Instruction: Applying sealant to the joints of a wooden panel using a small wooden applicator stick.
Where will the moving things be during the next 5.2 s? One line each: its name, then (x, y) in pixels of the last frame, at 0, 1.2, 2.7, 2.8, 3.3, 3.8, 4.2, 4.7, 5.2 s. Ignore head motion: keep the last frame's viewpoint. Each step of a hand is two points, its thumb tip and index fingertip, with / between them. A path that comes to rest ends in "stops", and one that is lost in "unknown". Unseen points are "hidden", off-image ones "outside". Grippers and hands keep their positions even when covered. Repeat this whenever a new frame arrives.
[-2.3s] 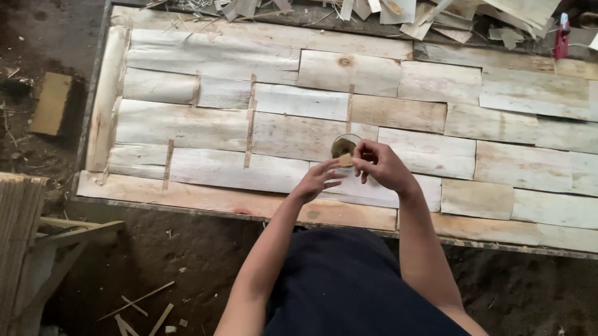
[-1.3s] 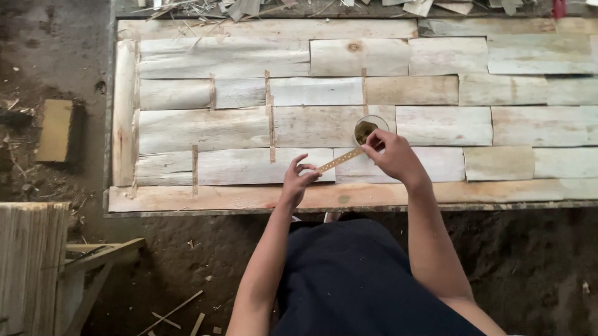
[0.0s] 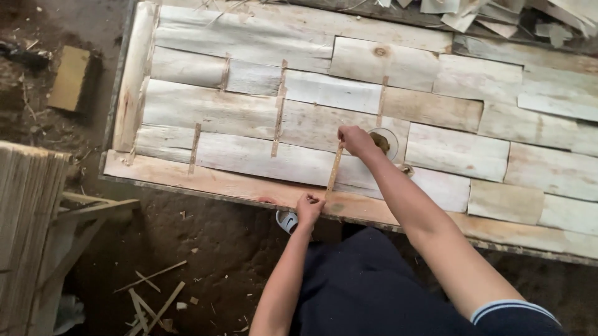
left hand: (323, 201)/(315, 198) (327, 203)/(321, 200) (327, 202)/(320, 200) (328, 203)/(319, 201) (312, 181)/(325, 164) stops
right hand: (340, 148)/(340, 139) (335, 149)/(335, 140) (343, 181)/(332, 163) (344, 184)/(332, 164) (349, 187)/(337, 166) (349, 182)/(335, 163) (339, 167)/(329, 149) (339, 186)/(327, 168) (336, 207)/(325, 190)

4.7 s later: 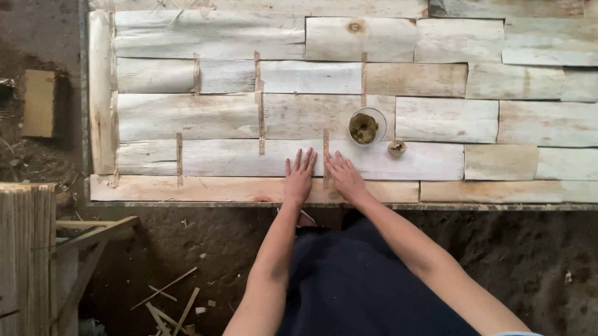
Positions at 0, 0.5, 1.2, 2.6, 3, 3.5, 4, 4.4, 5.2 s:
small roll of brown tape: (396, 148) (396, 148) (396, 148) (396, 148) (396, 148) (396, 148) (396, 148) (402, 146) (377, 135)
left hand: (311, 171)/(317, 153) (312, 172)/(317, 154) (322, 175)/(316, 153) (323, 181)/(314, 154) (323, 182)/(313, 155) (315, 179)/(315, 154) (319, 174)/(316, 156) (318, 162)/(315, 158) (363, 153)/(369, 121)
right hand: (337, 174)/(322, 158) (337, 196)/(324, 181) (336, 195)/(320, 183) (323, 176)/(321, 161) (319, 182)/(319, 172) (326, 178)/(326, 169) (325, 177)/(326, 167) (379, 154)/(379, 155) (377, 142)/(380, 123)

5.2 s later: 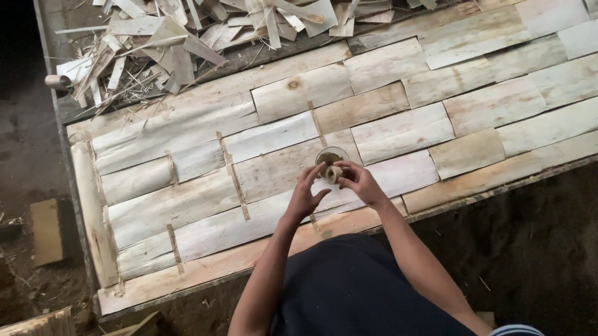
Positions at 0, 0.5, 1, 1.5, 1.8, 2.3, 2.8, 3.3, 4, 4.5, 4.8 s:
small roll of brown tape: (333, 174) (326, 176) (326, 180) (325, 176) (325, 176) (322, 179) (322, 180) (316, 190) (308, 192) (310, 197) (307, 198)
left hand: (330, 191)/(324, 162) (328, 184)/(323, 168) (329, 182)/(328, 177) (323, 182)/(321, 170) (328, 186)/(323, 174) (315, 180)/(320, 166) (327, 191)/(321, 168) (329, 187)/(328, 185) (316, 184)/(318, 191) (316, 189)/(320, 198) (315, 190)/(318, 200)
right hand: (337, 179)/(334, 162) (341, 168)/(337, 164) (330, 182)/(327, 167) (331, 179)/(330, 165) (328, 183)/(331, 167) (325, 190)/(323, 170) (327, 187)/(332, 181) (327, 182)/(333, 174) (340, 160)/(345, 153) (350, 151)/(357, 144) (359, 146)/(365, 140)

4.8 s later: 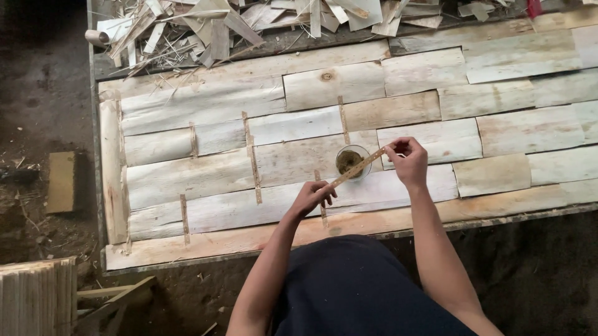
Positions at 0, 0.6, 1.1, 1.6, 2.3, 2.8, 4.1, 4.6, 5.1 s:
small roll of brown tape: (325, 191) (326, 191) (326, 188) (329, 187) (317, 180) hidden (283, 187) stops
brown perforated paper tape strip: (359, 167) (348, 180) (337, 185) (335, 178) (333, 169) (368, 155) (338, 162) stops
left hand: (335, 185)/(335, 196) (333, 189)/(334, 196) (333, 188)/(336, 190) (334, 184)/(334, 184) (318, 172)/(324, 171) (299, 187)/(290, 173) (352, 192)/(355, 164) (352, 194)/(358, 164) (348, 184)/(351, 157)
right hand: (386, 148)/(393, 143) (354, 174)/(352, 163) (338, 189)/(337, 182) (335, 188)/(333, 184) (338, 178)/(339, 176) (367, 145)/(380, 134) (357, 166)/(357, 164) stops

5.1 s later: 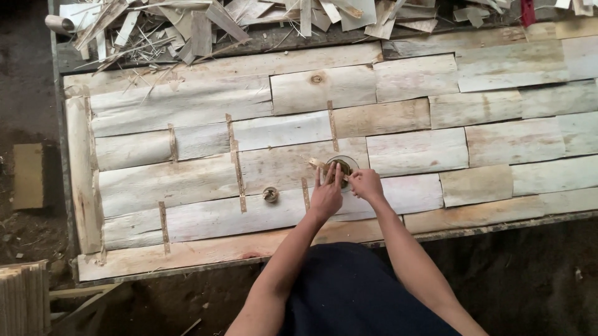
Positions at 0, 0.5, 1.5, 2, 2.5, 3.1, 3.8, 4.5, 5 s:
brown perforated paper tape strip: (329, 170) (357, 179) (322, 187) (317, 175) (323, 169) (304, 187) (313, 171) (280, 113) (271, 98)
left hand: (337, 195)/(340, 168) (336, 194)/(342, 171) (319, 192)/(329, 174) (285, 178)/(292, 167) (292, 177)/(289, 158) (301, 186)/(306, 163) (290, 191)/(290, 166) (275, 158)/(268, 148) (277, 140)/(266, 140)
right hand: (351, 179)/(349, 180) (374, 184)/(374, 183) (336, 184)/(338, 190) (345, 169)/(346, 176) (335, 164)/(336, 169) (323, 172)/(325, 179) (332, 152)/(340, 154) (285, 72)/(288, 60) (268, 63)/(268, 54)

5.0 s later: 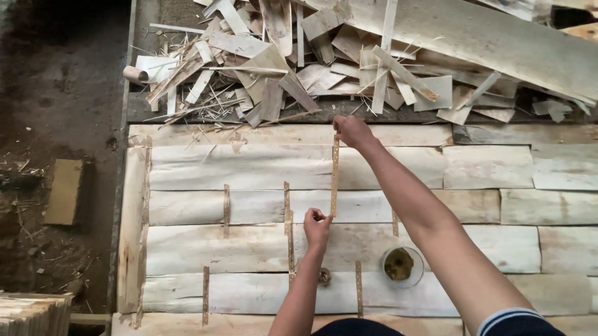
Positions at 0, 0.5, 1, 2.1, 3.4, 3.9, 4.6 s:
left hand: (333, 216)/(322, 216) (334, 212)/(325, 212) (334, 212)/(325, 212) (334, 211)/(326, 212) (335, 211)/(326, 213) (320, 177)/(321, 159) (322, 176)/(322, 158)
right hand: (336, 139)/(337, 130) (331, 138)/(331, 130) (331, 138)/(332, 129) (330, 137)/(330, 126) (348, 161)/(331, 152) (349, 163)/(330, 153) (350, 175)/(331, 162)

